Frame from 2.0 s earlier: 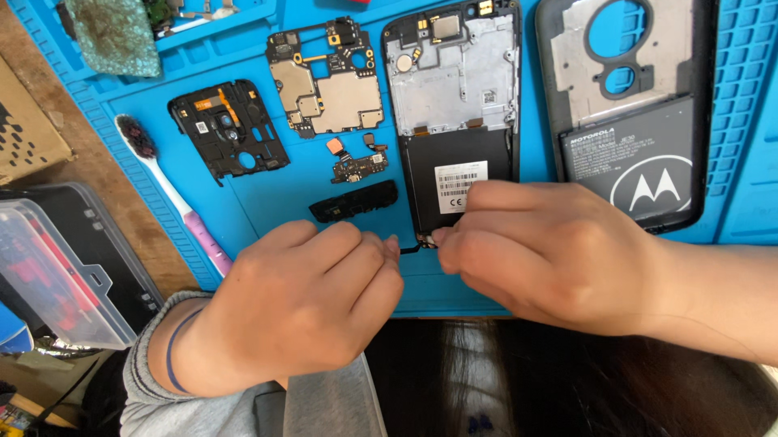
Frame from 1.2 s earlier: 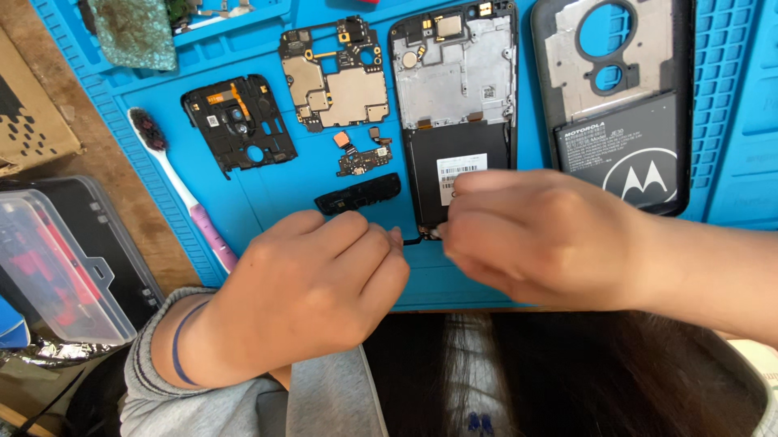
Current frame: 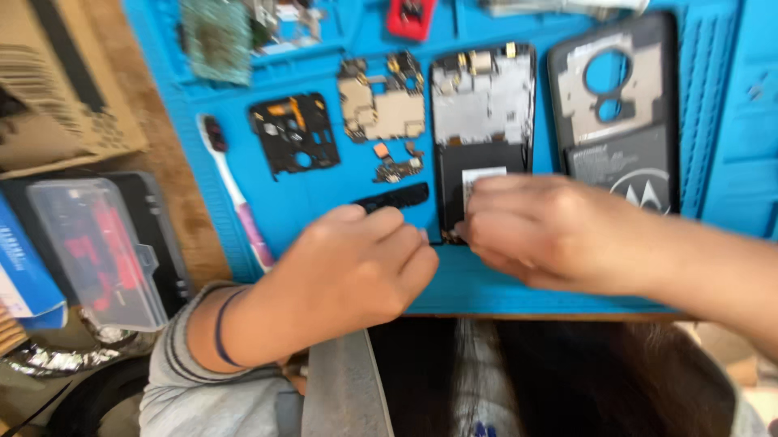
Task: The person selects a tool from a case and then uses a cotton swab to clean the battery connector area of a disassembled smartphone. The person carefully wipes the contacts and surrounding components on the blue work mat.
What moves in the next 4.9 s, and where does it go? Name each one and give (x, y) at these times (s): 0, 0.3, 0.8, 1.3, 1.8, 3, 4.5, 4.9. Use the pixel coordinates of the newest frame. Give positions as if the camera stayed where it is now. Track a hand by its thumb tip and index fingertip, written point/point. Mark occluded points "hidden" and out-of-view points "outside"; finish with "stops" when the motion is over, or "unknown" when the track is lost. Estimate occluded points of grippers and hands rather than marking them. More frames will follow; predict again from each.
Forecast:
left hand: (415, 240)/(395, 274) (403, 236)/(400, 264) (410, 238)/(406, 256) (409, 228)/(401, 248) (410, 226)/(407, 251) (396, 221)/(386, 253) (392, 222)/(381, 257) (405, 226)/(388, 245)
right hand: (472, 239)/(516, 246) (464, 254)/(514, 260) (471, 253)/(518, 267) (476, 247)/(515, 262) (482, 241)/(523, 256) (485, 239)/(516, 244) (495, 245)/(518, 255) (495, 245)/(524, 254)

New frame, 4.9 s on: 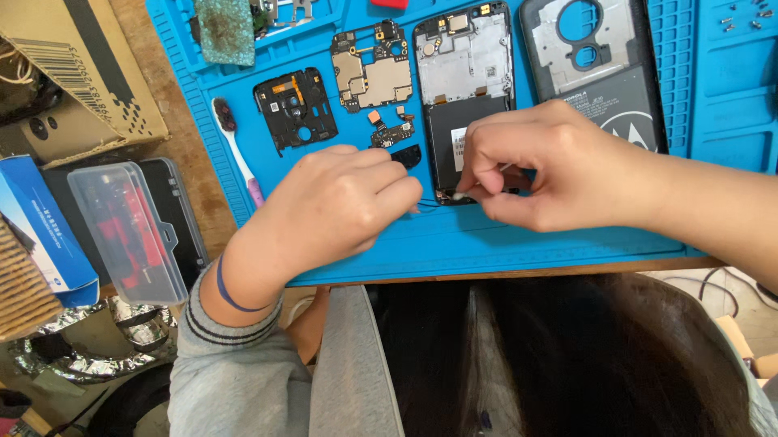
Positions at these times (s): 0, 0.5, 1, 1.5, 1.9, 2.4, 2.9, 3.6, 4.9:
white cotton swab: (494, 174) (498, 172) (503, 153) (503, 150) (503, 155) (490, 168) stops
left hand: (399, 185)/(383, 202) (391, 181)/(383, 202) (386, 176)/(387, 190) (404, 179)/(398, 188) (391, 181)/(407, 191) (388, 194)/(409, 204) (392, 198)/(414, 205) (405, 191)/(422, 198) (398, 192)/(414, 202)
right hand: (484, 194)/(509, 195) (480, 196)/(512, 189) (481, 181)/(520, 170) (476, 177)/(484, 149) (472, 184)/(472, 158) (464, 181)/(460, 163) stops

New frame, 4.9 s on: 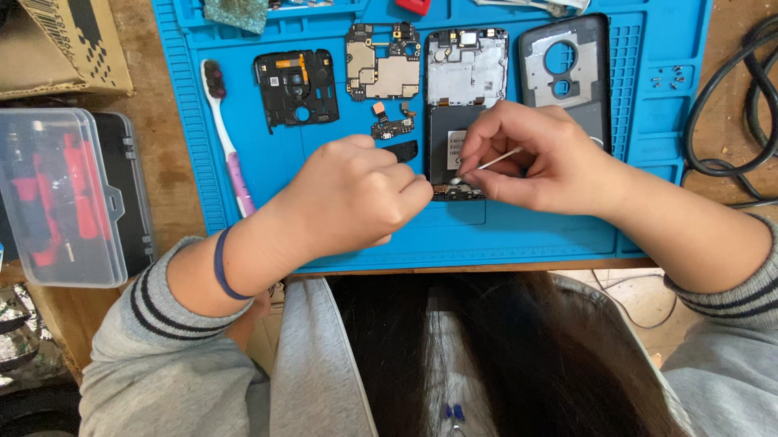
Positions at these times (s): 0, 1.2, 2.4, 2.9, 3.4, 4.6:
left hand: (401, 178)/(414, 189) (430, 184)/(430, 190) (424, 183)/(425, 187) (422, 182)/(423, 187) (421, 180)/(422, 189) (425, 176)/(426, 184)
right hand: (463, 173)/(463, 158) (472, 166)/(474, 158) (471, 163)/(473, 157) (469, 161)/(471, 157) stops

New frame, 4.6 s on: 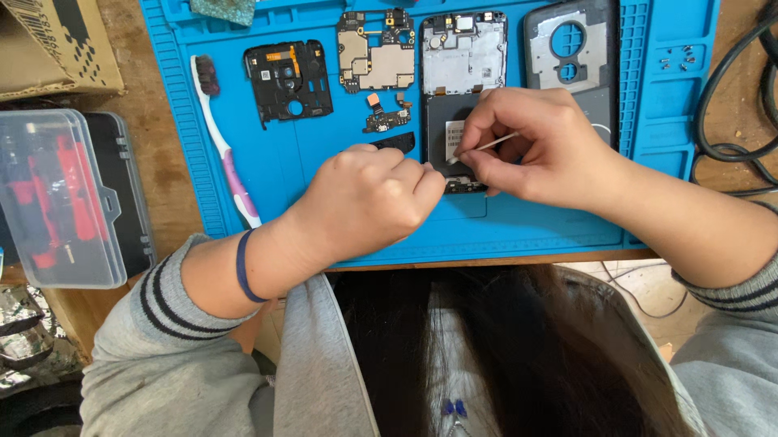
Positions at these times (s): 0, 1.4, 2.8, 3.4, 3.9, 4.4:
white cotton swab: (487, 146) (486, 147) (494, 151) (481, 182) hidden hidden
left hand: (421, 170)/(423, 178) (421, 170)/(422, 181) (424, 180)/(427, 183) (421, 176)/(423, 183) (404, 177)/(404, 204) (401, 178)/(403, 206)
right hand: (468, 148)/(468, 143) (467, 150)/(467, 145) (468, 161)/(473, 161) (458, 190)/(462, 185) (455, 189)/(479, 199) (453, 195)/(481, 204)

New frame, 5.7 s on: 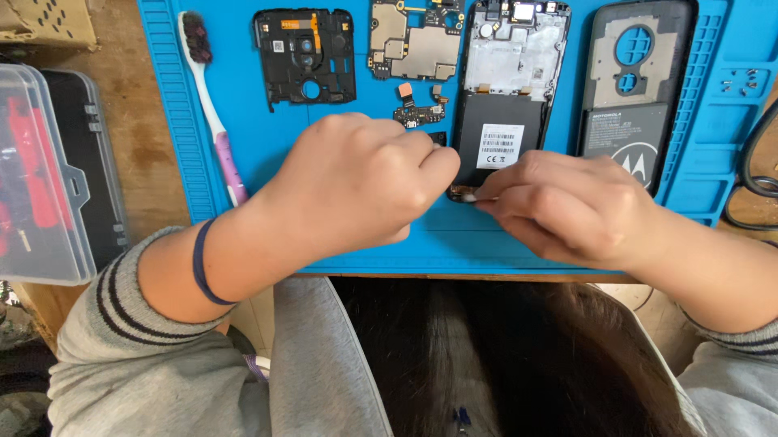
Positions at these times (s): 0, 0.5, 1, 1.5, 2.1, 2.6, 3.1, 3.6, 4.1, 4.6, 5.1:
white cotton swab: (503, 202) (495, 197) (496, 201) (618, 85) (671, 2) (643, 60) (604, 69) (598, 76) (597, 77) (582, 106) (583, 121)
black curved tweezers: hidden hidden hidden (372, 60) (271, 17) (387, 38) (385, 57) (382, 58) (384, 60) (388, 70) (393, 75)
left hand: (375, 180)/(404, 183) (381, 161)/(403, 171) (382, 162)/(406, 167) (407, 64)/(415, 64) outside (417, 20)/outside (427, 44)/(417, 45) (425, 39)/(410, 54) (428, 46)/(410, 65) (430, 60)/(414, 74) (432, 69)/(417, 77)
right hand: (497, 209)/(499, 200) (488, 211)/(490, 208) (487, 201)/(498, 208) (632, 78)/(665, 64) (660, 22)/outside (651, 49)/(672, 39) (587, 78)/(610, 57) (579, 75)/(594, 61) (592, 70)/(580, 57) (574, 114)/(570, 115) (566, 136)/(562, 142)

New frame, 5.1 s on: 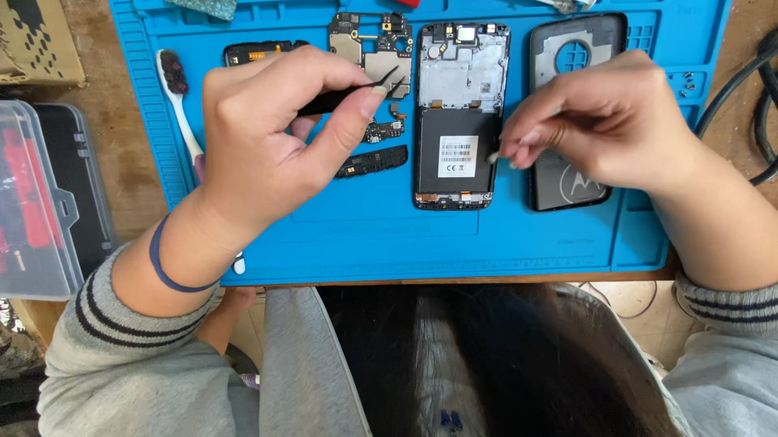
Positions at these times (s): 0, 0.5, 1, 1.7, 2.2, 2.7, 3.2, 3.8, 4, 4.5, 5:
white cotton swab: (523, 131) (519, 169) (521, 177) (521, 178) (513, 176) (519, 174) (529, 222) (506, 214) (493, 220) (508, 207) (525, 197)
black curved tweezers: (337, 100) (342, 108) (355, 118) (356, 119) (358, 120) (377, 131) (412, 159) hidden hidden hidden hidden
left hand: (370, 93)/(361, 100) (372, 99)/(362, 105) (389, 116)/(378, 112) (388, 115)/(375, 110) (391, 115)/(375, 113) (414, 159)/(400, 124) (404, 167)/(447, 134) (378, 188)/(434, 174) (378, 189)/(435, 173) (402, 200)/(456, 194) (401, 185)/(456, 178)
right hand: (509, 145)/(507, 151) (505, 165)/(502, 168) (506, 180)/(498, 189) (503, 180)/(499, 193) (500, 178)/(491, 188) (523, 170)/(511, 183) (570, 225)/(531, 235) (519, 235)/(502, 225) (507, 236)/(497, 225) (515, 217)/(511, 213) (567, 192)/(527, 200)

